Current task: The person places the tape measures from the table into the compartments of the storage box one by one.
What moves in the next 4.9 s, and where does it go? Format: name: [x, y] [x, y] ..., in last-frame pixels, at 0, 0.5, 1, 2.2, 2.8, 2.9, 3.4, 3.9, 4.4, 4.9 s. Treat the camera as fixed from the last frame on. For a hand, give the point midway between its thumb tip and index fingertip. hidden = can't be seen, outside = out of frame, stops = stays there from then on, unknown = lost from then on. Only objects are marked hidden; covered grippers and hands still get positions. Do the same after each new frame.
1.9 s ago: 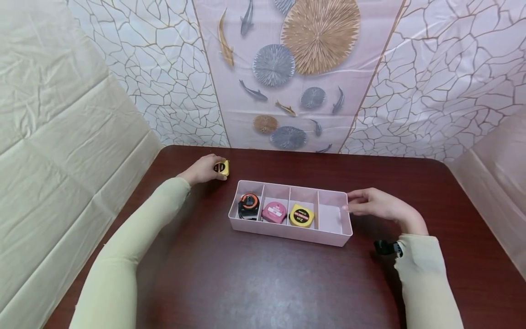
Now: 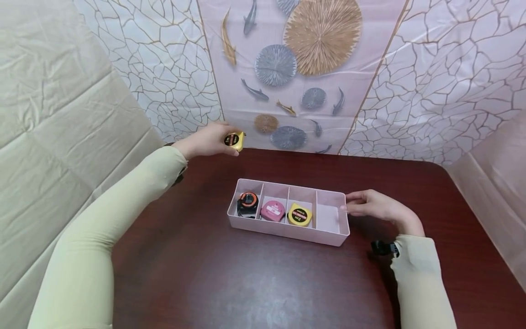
yellow tape measure: [233, 140] [251, 143] [271, 141] [318, 168] [332, 188] [333, 192] [335, 201] stops
left hand: [246, 144] [264, 147] [284, 145] [329, 172] [341, 191] [342, 195] [346, 205] stops

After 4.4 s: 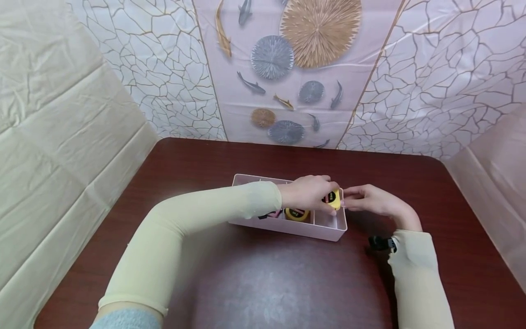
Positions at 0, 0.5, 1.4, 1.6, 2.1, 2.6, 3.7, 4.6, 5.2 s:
yellow tape measure: [331, 198] [330, 198] [331, 202] [331, 203] [331, 207] [326, 216] stops
left hand: [342, 203] [342, 202] [342, 206] [341, 207] [340, 209] [337, 209] [307, 187] [256, 170] [248, 175]

